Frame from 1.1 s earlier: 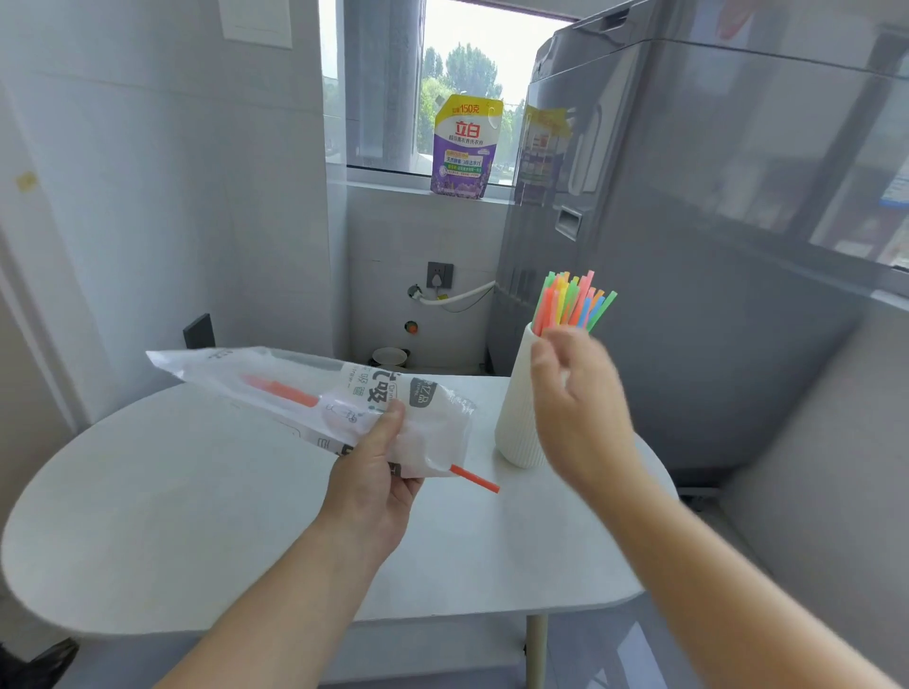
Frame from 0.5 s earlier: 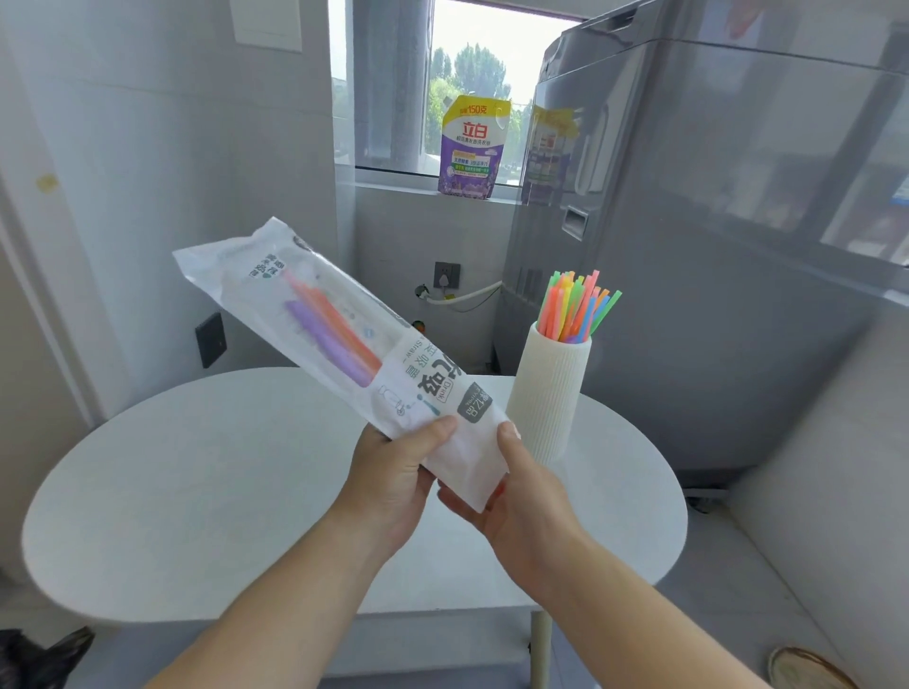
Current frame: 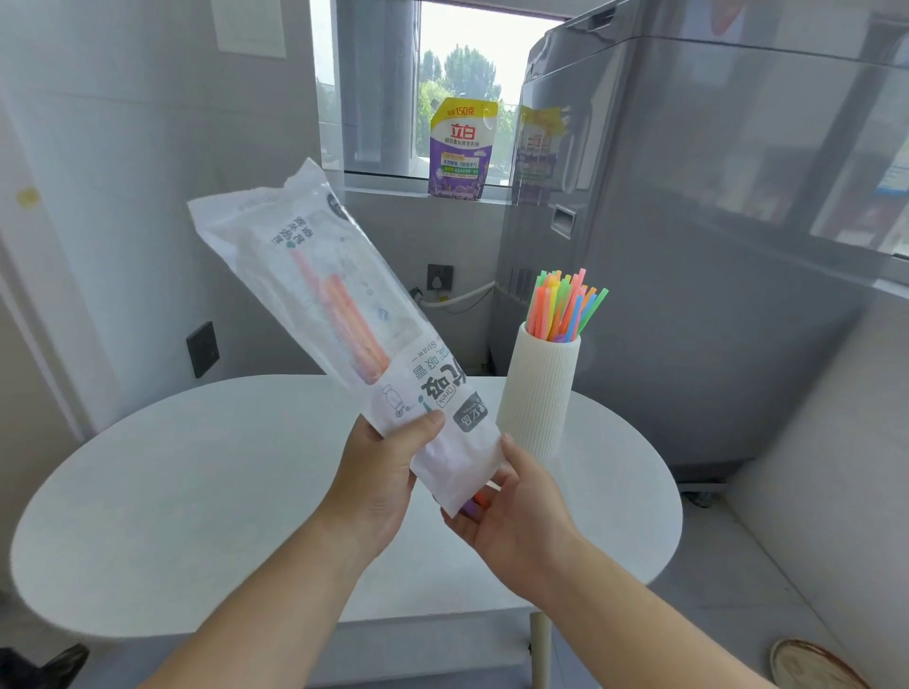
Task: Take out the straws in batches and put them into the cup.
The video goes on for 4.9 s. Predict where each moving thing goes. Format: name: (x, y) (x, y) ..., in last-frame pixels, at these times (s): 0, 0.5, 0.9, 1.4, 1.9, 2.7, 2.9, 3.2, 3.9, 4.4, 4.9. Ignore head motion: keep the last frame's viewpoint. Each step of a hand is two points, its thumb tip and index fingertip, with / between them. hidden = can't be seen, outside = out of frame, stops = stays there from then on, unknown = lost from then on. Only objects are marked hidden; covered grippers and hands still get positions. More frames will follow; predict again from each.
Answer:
translucent plastic straw wrapper: (362, 334) (362, 324) (333, 328) (319, 346) (336, 383) (345, 416) (339, 417) (328, 420) (344, 423) stops
bunch of orange and purple straws: (395, 395) (399, 396) (395, 406) (400, 423) (472, 432) (484, 412) (503, 399) (577, 348) (728, 243) (723, 248) (707, 221)
left hand: (440, 422)/(440, 379) (443, 409)/(436, 372) (427, 399)/(418, 364) (407, 390)/(398, 363) (402, 400)/(393, 387) (407, 410)/(401, 400) (401, 405)/(399, 396) (387, 405)/(382, 396) (406, 411)/(399, 400) stops
right hand: (490, 435)/(451, 450) (487, 441)/(445, 454) (476, 438)/(451, 462) (475, 460)/(458, 467) (528, 418)/(525, 424) (515, 386)/(502, 393) (542, 368)/(527, 376) (612, 321)/(595, 337) (728, 206)/(707, 233) (724, 217)/(705, 250) (686, 196)/(674, 233)

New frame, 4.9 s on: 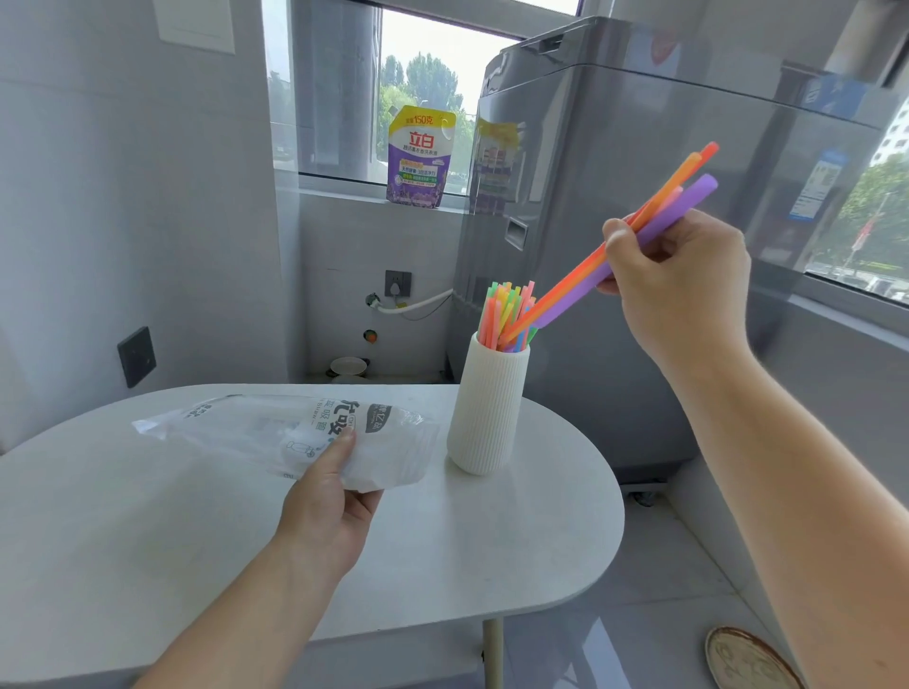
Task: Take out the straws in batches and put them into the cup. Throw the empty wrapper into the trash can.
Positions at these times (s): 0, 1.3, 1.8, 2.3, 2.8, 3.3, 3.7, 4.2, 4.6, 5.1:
translucent plastic straw wrapper: (294, 436) (292, 437) (293, 439) (293, 439) (293, 439) (293, 439) (283, 425) (83, 495) outside outside
bunch of orange and purple straws: (611, 256) (532, 250) (514, 275) (504, 295) (497, 329) (488, 330) (488, 330) (488, 330) hidden hidden
left hand: (361, 427)/(354, 415) (357, 430)/(351, 419) (356, 430)/(349, 420) (355, 432)/(350, 422) (356, 433)/(351, 423) (353, 433)/(350, 422) (353, 436)/(349, 417) (119, 482)/(190, 477) outside outside
right hand: (619, 218)/(609, 252) (533, 211)/(545, 236) (519, 233)/(533, 256) (495, 256)/(539, 225) (504, 262)/(503, 262) (482, 290)/(494, 275) (462, 324)/(466, 356) (262, 511)/(269, 538) outside outside

